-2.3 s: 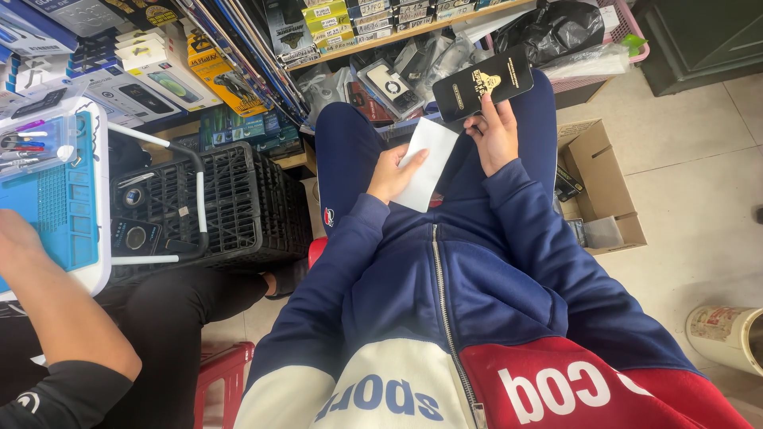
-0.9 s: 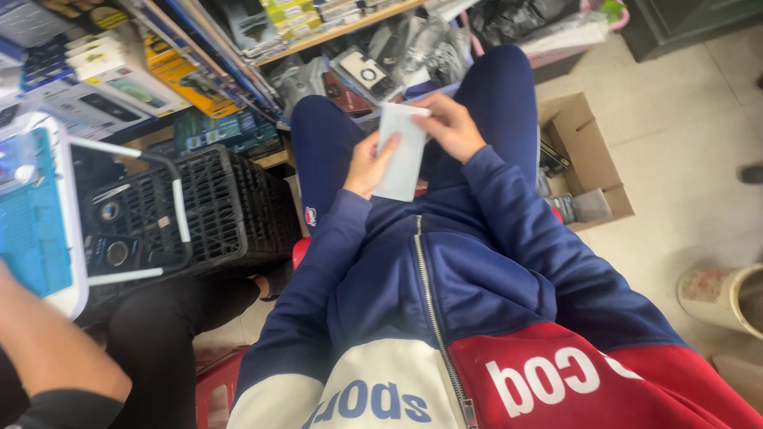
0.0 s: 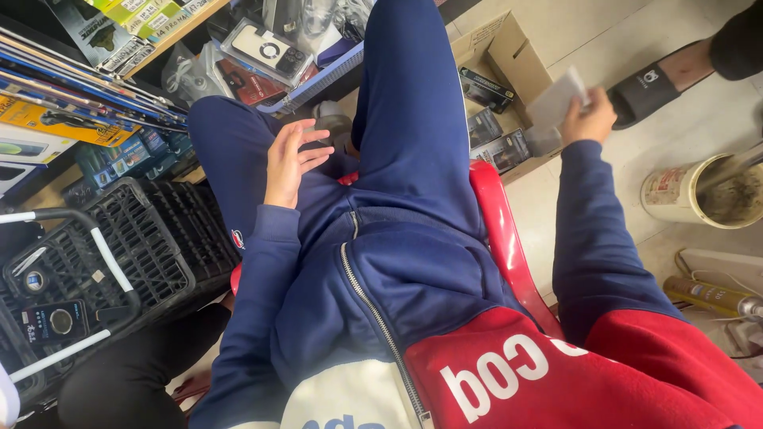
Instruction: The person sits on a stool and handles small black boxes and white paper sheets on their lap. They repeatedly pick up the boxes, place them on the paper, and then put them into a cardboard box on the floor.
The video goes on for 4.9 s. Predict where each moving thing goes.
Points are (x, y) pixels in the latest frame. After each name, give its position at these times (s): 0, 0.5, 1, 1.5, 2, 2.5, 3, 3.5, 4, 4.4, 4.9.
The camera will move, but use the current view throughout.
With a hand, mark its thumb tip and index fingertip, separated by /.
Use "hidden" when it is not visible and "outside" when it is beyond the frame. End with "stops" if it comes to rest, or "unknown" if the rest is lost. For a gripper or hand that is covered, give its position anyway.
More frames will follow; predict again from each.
white paper sleeve: (557, 102) (539, 131) hidden hidden hidden hidden hidden hidden hidden hidden hidden
stack of white paper sleeves: (542, 139) (539, 132) (536, 126) (535, 124) (531, 127) (566, 52) (345, 99) (295, 109) (302, 116) (293, 123) (216, 158)
small black printed box: (486, 89) (486, 89) (486, 89) (486, 89) (486, 89) (486, 89) (486, 89) (470, 85) (477, 85) outside (245, 118)
left hand: (298, 125)/(314, 121) (309, 125)/(322, 123) (313, 125)/(326, 125) (314, 125)/(326, 123) (312, 127)/(323, 126) (304, 117)/(322, 119) (360, 125)/(396, 117) (290, 108)/(319, 107) (290, 113)/(332, 120) (293, 108)/(296, 101) (218, 104)/(199, 103)
right hand: (575, 98)/(584, 94) (549, 139)/(556, 126) (543, 129)/(552, 118) (538, 130)/(547, 123) (535, 134)/(540, 130) (596, 63)/(600, 48) (359, 98)/(336, 86) (477, 94)/(483, 93) (490, 108)/(488, 105) outside (279, 146)/(249, 103)

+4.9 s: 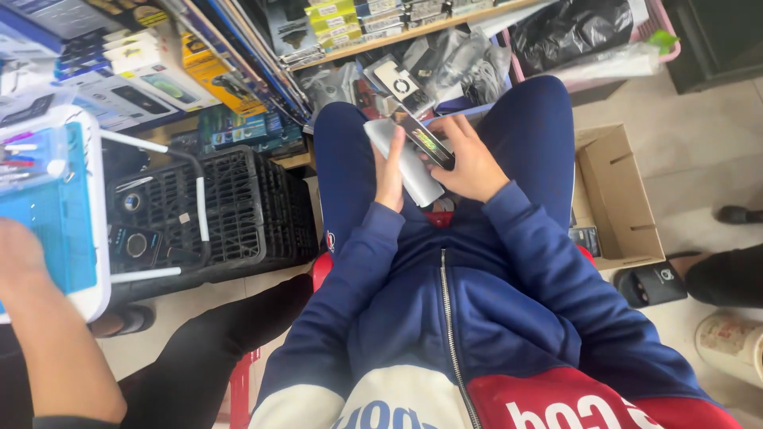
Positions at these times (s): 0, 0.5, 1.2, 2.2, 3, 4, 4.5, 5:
stack of white paper sleeves: (404, 162) (357, 157) (348, 156) hidden hidden hidden hidden hidden
small black printed box: (424, 138) (433, 139) (427, 158) (430, 149) (431, 145) (432, 141) (435, 150) (317, 83)
left hand: (412, 121)/(378, 113) (330, 141)/(352, 129) (326, 138)/(304, 136) (403, 141)/(397, 107) (399, 145)/(393, 108) (396, 138)/(396, 107) (405, 137)/(415, 132) (312, 100)/(293, 99)
right hand: (429, 169)/(426, 127) (458, 168)/(446, 118) (440, 186)/(429, 140) (441, 174)/(436, 126) (450, 168)/(443, 120) (439, 166)/(445, 113) (449, 168)/(441, 118) (441, 169)/(444, 135)

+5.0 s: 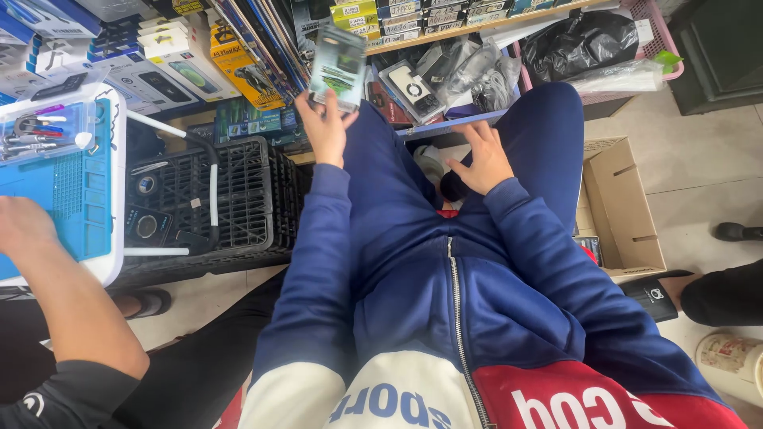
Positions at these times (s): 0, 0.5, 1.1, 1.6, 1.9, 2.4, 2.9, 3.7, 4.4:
small black printed box: (337, 68) (317, 57) (319, 42) (315, 30) stops
small black printed box: (588, 248) (588, 248) (588, 248) (588, 248) (588, 248) (588, 248) (579, 246) (576, 246) (695, 132)
left hand: (329, 89)/(311, 88) (315, 88)/(293, 88) (311, 73)/(302, 89) (351, 99)/(357, 91) (388, 130)/(392, 130) (396, 145)/(398, 143) (397, 144)/(401, 145) (396, 143)/(402, 145) (424, 134)/(432, 137)
right hand: (449, 162)/(453, 129) (449, 165)/(451, 141) (448, 163)/(448, 144) (448, 164)/(449, 147) (464, 140)/(463, 126) (616, 169)/(621, 170) (566, 248)/(580, 246) (574, 243)/(593, 246) (737, 130)/(714, 131)

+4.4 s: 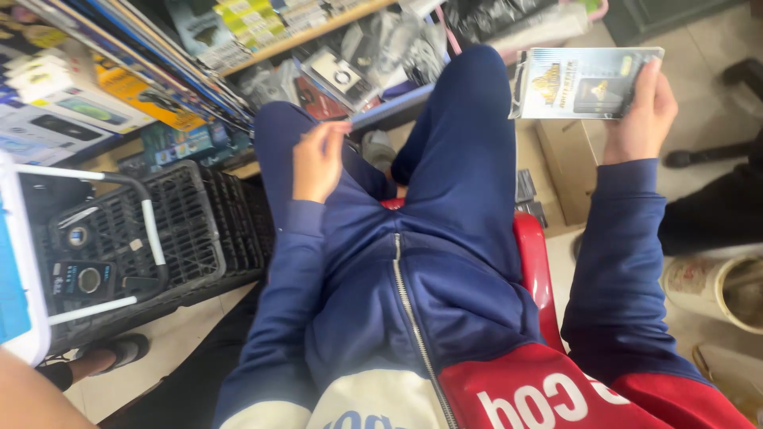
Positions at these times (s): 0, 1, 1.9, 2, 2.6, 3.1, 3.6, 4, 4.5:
small black printed box: (587, 83) (364, 125) (363, 123) (366, 122) (403, 101) (570, 80) (540, 153) (535, 176) (536, 190)
stack of white paper sleeves: hidden hidden hidden hidden (361, 130) (350, 127) (354, 160) (391, 196) (372, 167)
left hand: (340, 127)/(351, 128) (336, 129)/(347, 121) (350, 131)/(382, 135) (351, 130)/(378, 137) (345, 133)/(346, 122) (326, 122)/(317, 119) (344, 128)/(351, 135) (397, 173)/(396, 168) (381, 141)/(373, 145)
right hand: (651, 63)/(631, 68) (425, 86)/(403, 72) (336, 140)/(358, 88) (338, 140)/(359, 87) (486, 39)/(468, 25) (618, 42)/(604, 35) (559, 140)/(550, 146) (547, 163)/(539, 173) (553, 182)/(542, 190)

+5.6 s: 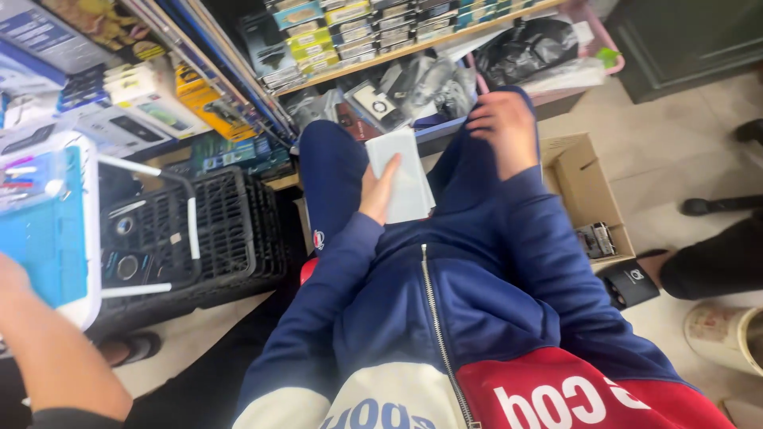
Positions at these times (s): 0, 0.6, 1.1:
white paper sleeve: hidden (427, 158) (419, 181)
left hand: (405, 152)/(393, 152) (389, 153)/(364, 137) (411, 163)/(416, 174)
right hand: (493, 102)/(483, 98) (446, 130)/(449, 113) (440, 128)/(440, 143)

